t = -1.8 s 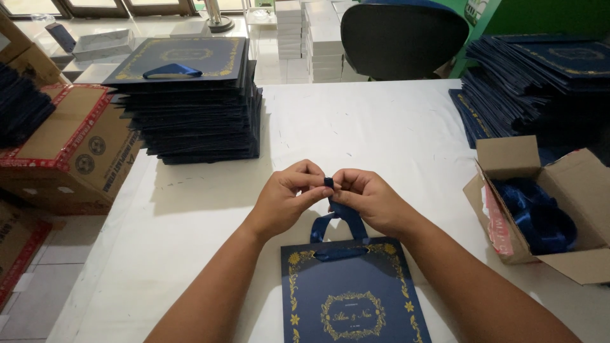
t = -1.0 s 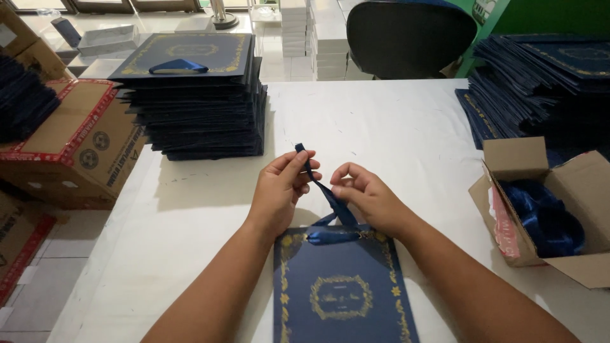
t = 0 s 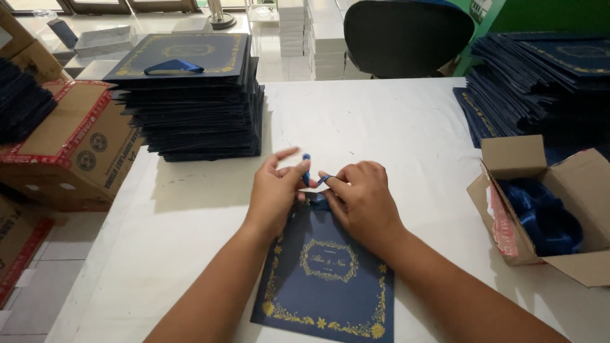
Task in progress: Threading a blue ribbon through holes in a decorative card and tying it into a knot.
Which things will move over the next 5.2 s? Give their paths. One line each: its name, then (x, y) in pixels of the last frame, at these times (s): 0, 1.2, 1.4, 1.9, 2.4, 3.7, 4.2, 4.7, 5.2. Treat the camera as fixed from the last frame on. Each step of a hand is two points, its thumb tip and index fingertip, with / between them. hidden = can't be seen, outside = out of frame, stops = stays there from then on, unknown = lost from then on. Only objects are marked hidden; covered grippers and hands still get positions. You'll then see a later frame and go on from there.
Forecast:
left hand: (307, 163)/(300, 152) (316, 195)/(318, 142) (314, 197)/(317, 148) (314, 189)/(299, 119) (317, 187)/(328, 135) (323, 194)/(324, 135) (320, 193)/(320, 131) (315, 196)/(323, 134) (310, 175)/(306, 130)
right hand: (327, 191)/(327, 186) (322, 193)/(324, 198) (322, 194)/(325, 200) (323, 195)/(323, 195) (327, 193)/(325, 198) (332, 188)/(325, 191) (330, 200)/(329, 197) (322, 193)/(319, 181) (328, 187)/(330, 183)

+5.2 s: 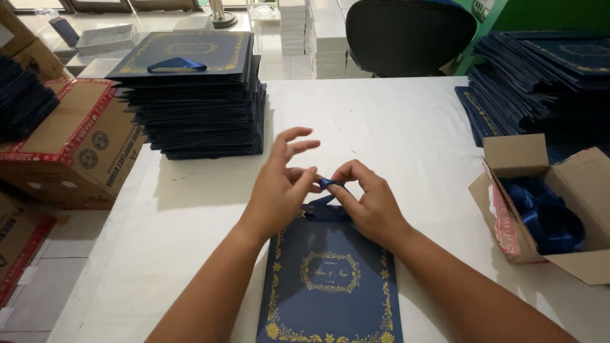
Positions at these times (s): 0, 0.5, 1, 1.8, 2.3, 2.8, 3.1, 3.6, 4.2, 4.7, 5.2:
blue satin ribbon: (326, 191) (328, 192) (330, 195) (326, 199) (329, 202) (331, 183) (328, 180) (327, 178) (325, 180) (330, 200) (344, 205)
left hand: (312, 174)/(309, 130) (330, 176)/(331, 172) (333, 184)/(332, 179) (321, 175)/(324, 182) (328, 178)/(330, 183) (324, 176)/(324, 179) (322, 170)/(326, 177) (320, 167)/(323, 174) (318, 164)/(321, 170) (311, 160)/(326, 155) (342, 187)/(345, 191)
right hand: (331, 187)/(332, 183) (333, 186)/(334, 185) (337, 187)/(337, 183) (331, 188)/(332, 185) (335, 186)/(329, 178) (334, 182)/(328, 191) (330, 180)/(324, 186) (331, 181)/(326, 195) (329, 182)/(323, 199) (330, 181)/(322, 192) (333, 178)/(335, 178)

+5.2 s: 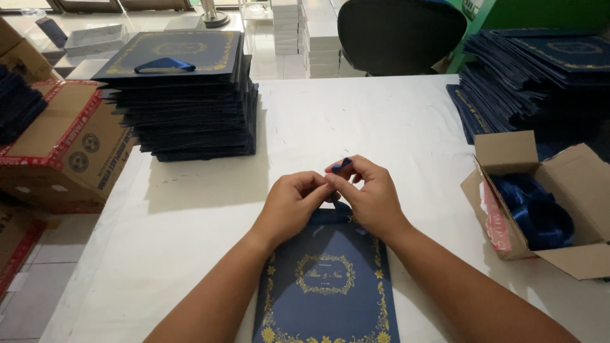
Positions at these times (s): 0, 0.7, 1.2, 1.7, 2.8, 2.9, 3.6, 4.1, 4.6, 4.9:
blue satin ribbon: (337, 205) (327, 198) (326, 199) (328, 197) (336, 198) (337, 198) (335, 199) stops
left hand: (336, 186)/(338, 191) (322, 173)/(324, 167) (313, 164)/(314, 155) (324, 172)/(324, 168) (329, 183)/(329, 176) (329, 183)/(330, 176) (327, 184)/(324, 173) (332, 182)/(338, 178) (324, 178)/(331, 176) (326, 179)/(332, 179)
right hand: (326, 178)/(328, 177) (330, 173)/(326, 169) (327, 181)/(330, 173) (328, 177)/(322, 174) (338, 174)/(335, 178) (340, 174)/(336, 178) (326, 178)/(327, 167) (336, 171)/(333, 165) (335, 168)/(335, 169) (339, 165)/(338, 168)

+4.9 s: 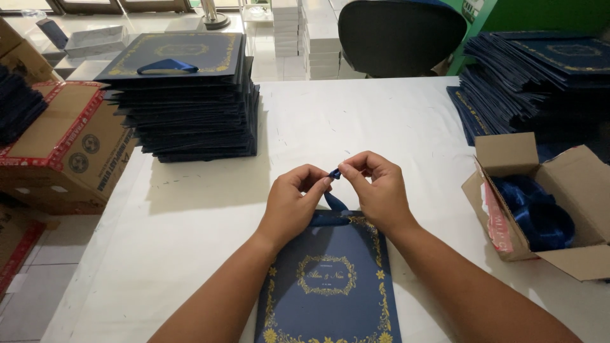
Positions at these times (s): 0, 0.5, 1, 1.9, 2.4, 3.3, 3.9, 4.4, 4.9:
navy paper gift bag with gold print: (326, 276) (326, 276) (326, 276) (326, 276) (326, 276) (339, 276) (388, 322) (395, 326) outside
blue satin ribbon: (334, 200) (335, 202) (334, 203) (334, 204) (336, 205) (357, 178) outside outside outside
left hand: (328, 179)/(333, 179) (335, 186)/(336, 187) (332, 181)/(335, 185) (330, 187)/(333, 190) (331, 190)/(336, 192) (321, 204)/(313, 199) outside outside outside
right hand: (341, 165)/(339, 168) (345, 165)/(342, 170) (331, 176)/(333, 160) (336, 186)/(335, 164) (339, 181)/(338, 173) (381, 137)/(371, 134) outside outside (488, 332)/(550, 310)

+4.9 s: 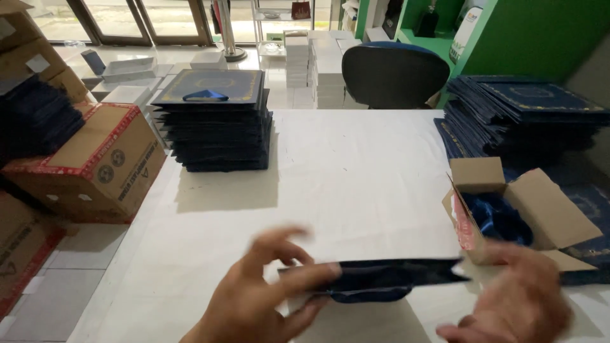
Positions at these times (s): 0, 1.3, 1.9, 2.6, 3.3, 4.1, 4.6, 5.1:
navy paper gift bag with gold print: (376, 273) (363, 250) (336, 251) stops
blue satin ribbon: hidden hidden (508, 209) (394, 265) (391, 185) (379, 182) (381, 186) (378, 187)
left hand: (324, 293)/(332, 268) (344, 252)/(351, 215) (308, 257)/(317, 203) (305, 230)/(306, 165) (342, 212)/(341, 217) (326, 199)/(317, 209) (325, 203)/(324, 201) (324, 204)/(322, 205)
right hand: (444, 295)/(486, 273) (466, 215)/(470, 205) (515, 220)/(520, 229) (350, 251)/(353, 248) (348, 200)/(336, 172) (330, 208)/(331, 200) (335, 211)/(341, 210) (334, 213)/(332, 203)

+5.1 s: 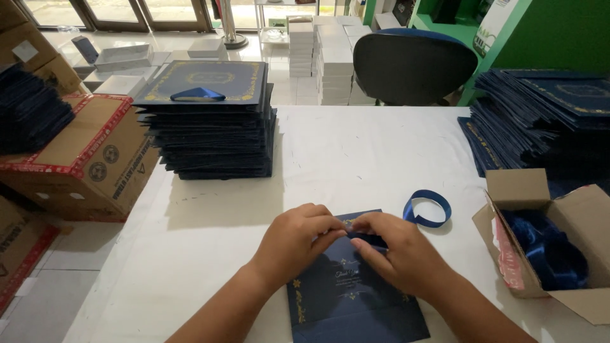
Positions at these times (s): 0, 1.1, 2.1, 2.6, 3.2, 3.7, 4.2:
left hand: (343, 233)/(340, 232) (345, 236)/(344, 236) (347, 234)/(350, 234) (343, 235)/(351, 234) (345, 233)/(350, 228) (338, 235)/(351, 232) (339, 239)/(352, 239)
right hand: (354, 242)/(351, 228) (354, 238)/(352, 237) (354, 234)/(353, 236) (352, 236)/(355, 242) (356, 236)/(353, 234) (358, 238)/(356, 242) (353, 234)/(352, 242)

